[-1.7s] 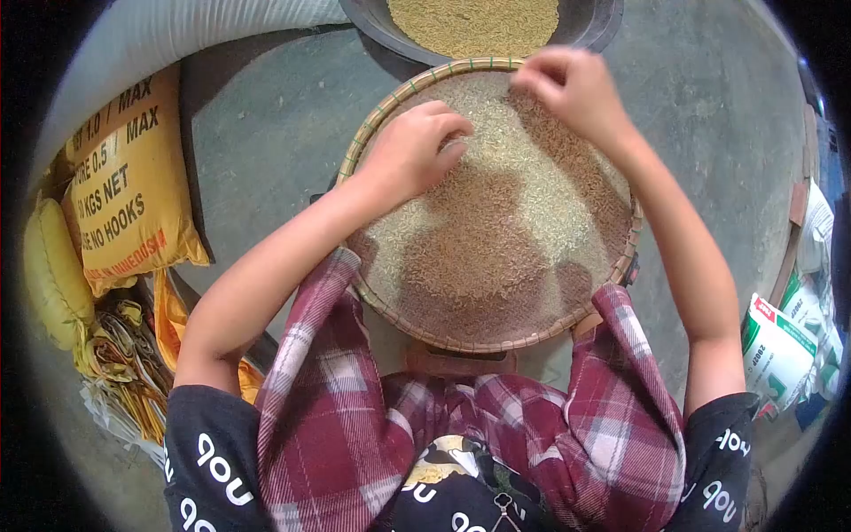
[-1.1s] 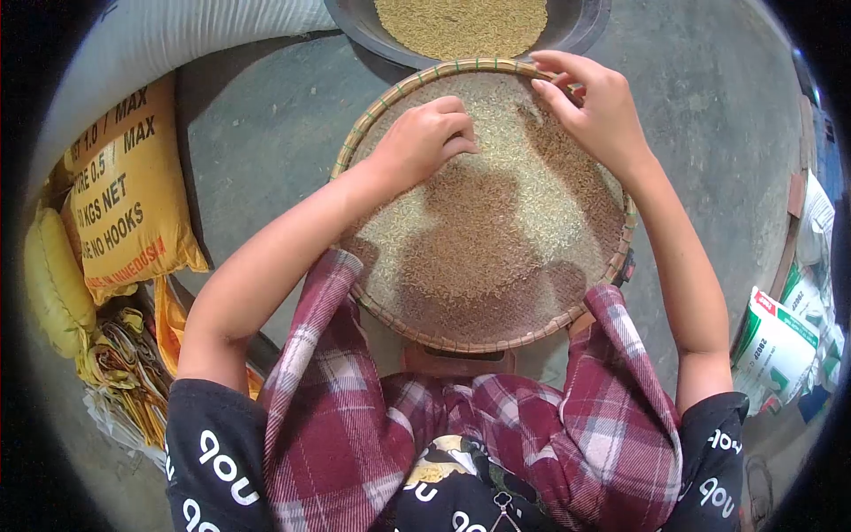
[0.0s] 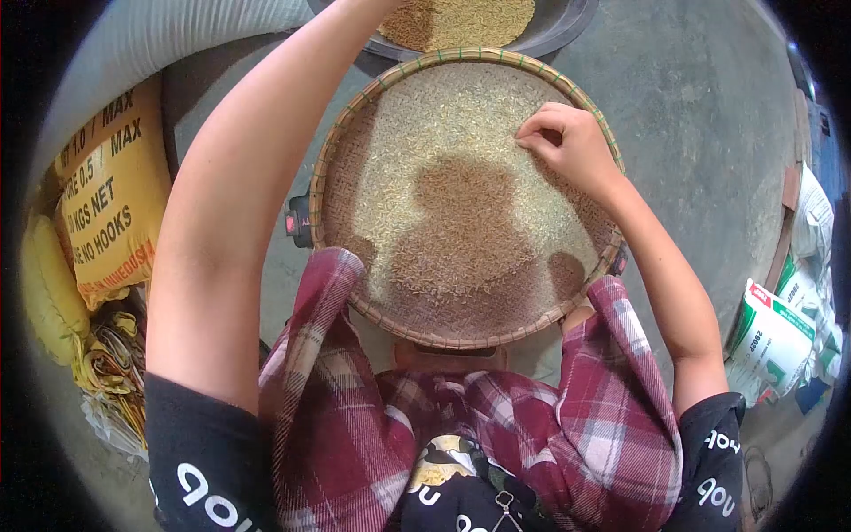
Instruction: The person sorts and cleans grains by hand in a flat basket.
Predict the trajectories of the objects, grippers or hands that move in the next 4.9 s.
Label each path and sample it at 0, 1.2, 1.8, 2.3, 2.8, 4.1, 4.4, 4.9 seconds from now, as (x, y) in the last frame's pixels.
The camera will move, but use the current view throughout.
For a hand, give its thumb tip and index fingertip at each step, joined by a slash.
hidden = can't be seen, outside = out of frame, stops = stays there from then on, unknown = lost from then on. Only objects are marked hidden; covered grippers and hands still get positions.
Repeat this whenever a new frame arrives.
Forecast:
left hand: outside (467, 129)/(468, 121) (461, 11)/outside (428, 159)/(426, 146) (462, 171)/(471, 151) (466, 163)/(463, 149) (467, 173)/(468, 159) (469, 165)/(468, 157)
right hand: (523, 143)/(526, 137) (550, 152)/(545, 140) (518, 159)/(526, 150) (525, 139)/(527, 136) (523, 150)/(510, 146) (490, 169)/(492, 160) (496, 165)/(500, 156) (509, 135)/(517, 146)

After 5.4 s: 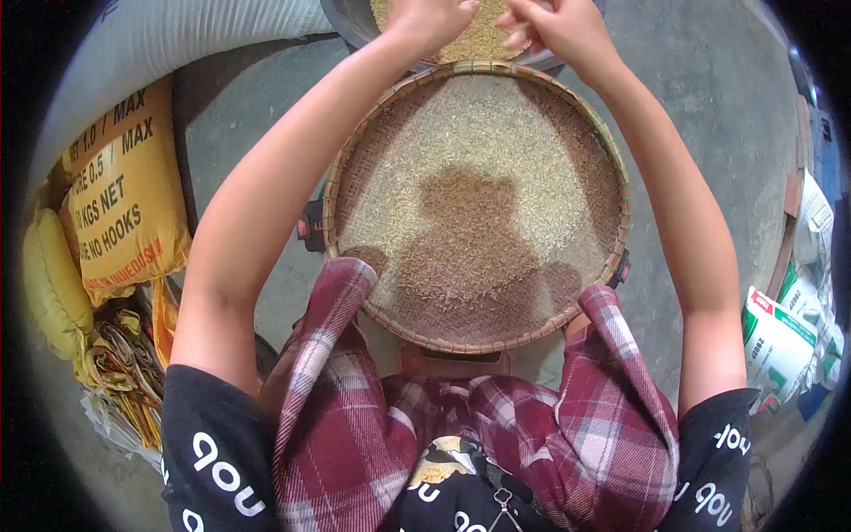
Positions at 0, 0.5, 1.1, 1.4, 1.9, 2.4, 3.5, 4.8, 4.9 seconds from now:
left hand: (464, 3)/outside (474, 171)/(477, 159) (482, 133)/(483, 127) (443, 5)/outside (447, 101)/(451, 87) (443, 189)/(442, 179) (435, 178)/(425, 172) (426, 199)/(422, 187) (432, 209)/(430, 198)
right hand: (503, 2)/(503, 12) outside (519, 19)/(512, 2) (488, 139)/(493, 134) (479, 188)/(484, 179) (490, 171)/(490, 166) (469, 200)/(472, 182) (489, 207)/(491, 193) (504, 194)/(509, 184)

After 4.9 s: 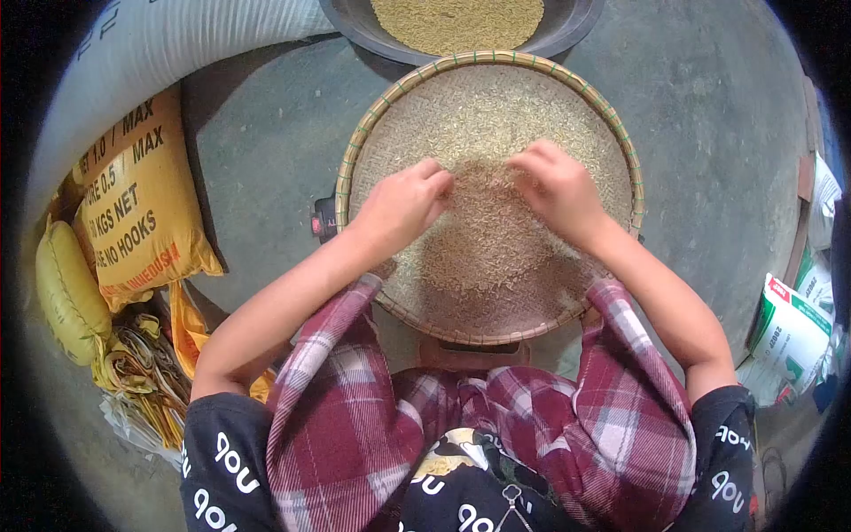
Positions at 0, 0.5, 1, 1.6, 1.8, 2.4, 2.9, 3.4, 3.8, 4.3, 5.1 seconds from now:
left hand: (443, 201)/(440, 190) (478, 239)/(477, 220) (485, 228)/(486, 218) (480, 220)/(481, 210) (479, 217)/(480, 207) (475, 210)/(477, 200) (481, 212)/(482, 203) outside (491, 201)/(501, 188) (496, 203)/(504, 190) (485, 202)/(484, 190)
right hand: (514, 182)/(518, 172) (513, 230)/(515, 213) (527, 209)/(530, 197) (524, 231)/(526, 216) (525, 227)/(528, 215) (535, 220)/(532, 214) (530, 222)/(533, 217) outside (519, 117)/(515, 106) (528, 212)/(526, 195) (522, 199)/(524, 191)

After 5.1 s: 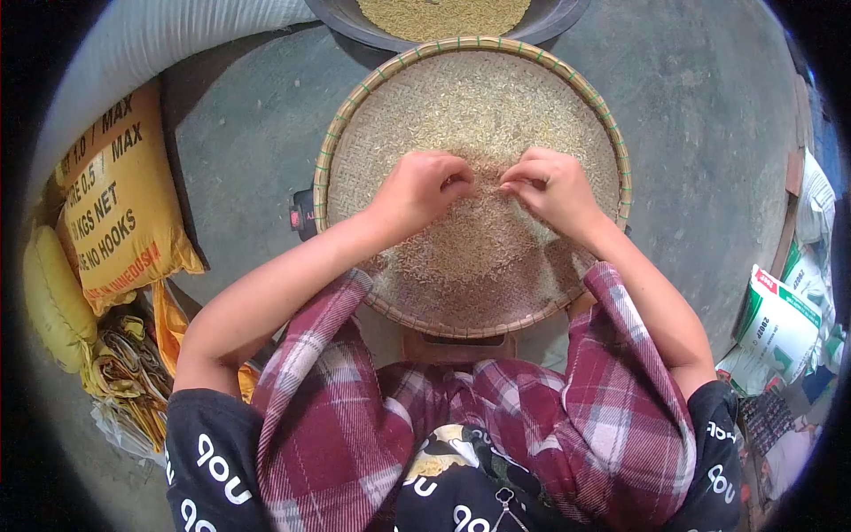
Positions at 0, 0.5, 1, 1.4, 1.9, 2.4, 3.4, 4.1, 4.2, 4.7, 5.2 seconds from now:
left hand: (469, 191)/(468, 180) outside (464, 193)/(474, 181) (471, 203)/(478, 189) (473, 201)/(474, 188) (474, 199)/(472, 187) (443, 173)/(442, 154) (445, 194)/(442, 179) (447, 193)/(444, 178) (444, 194)/(439, 181) (424, 50)/(414, 44)
right hand: (507, 189)/(509, 180) (506, 23)/(506, 24) (496, 85)/(508, 80) (520, 168)/(520, 163) (515, 182)/(516, 176) (505, 197)/(504, 184) outside (506, 157)/(498, 134) (507, 160)/(497, 139) (507, 161)/(503, 144) (476, 160)/(466, 146)

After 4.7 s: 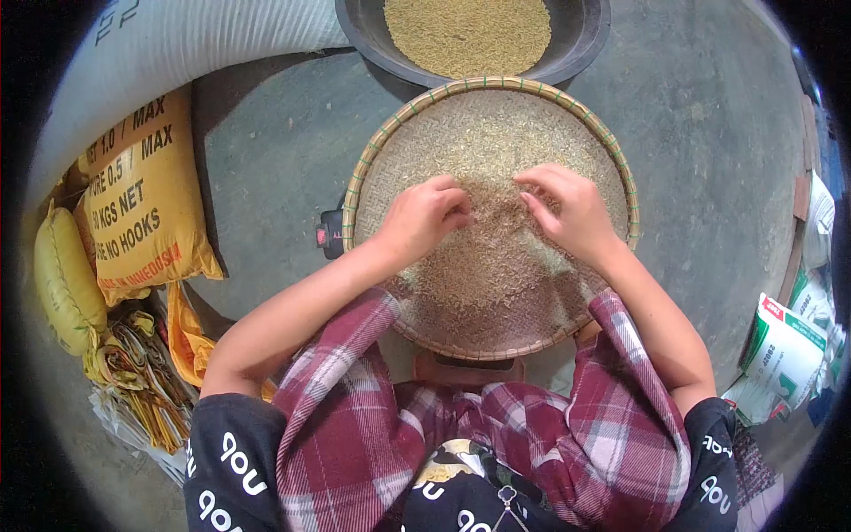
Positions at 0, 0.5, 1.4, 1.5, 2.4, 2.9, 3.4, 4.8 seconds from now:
left hand: (466, 224)/(461, 211) (454, 90)/(445, 83) (439, 142)/(440, 134) (446, 162)/(441, 153) (441, 179)/(446, 161) (441, 175)/(439, 168) (445, 185)/(438, 174) (390, 206)/(401, 192)
right hand: (525, 196)/(522, 180) (497, 194)/(489, 180) (476, 133)/(480, 131) (481, 76)/(479, 74) (469, 173)/(473, 171) (462, 176)/(464, 171) (465, 69)/(456, 51) (485, 218)/(471, 203)

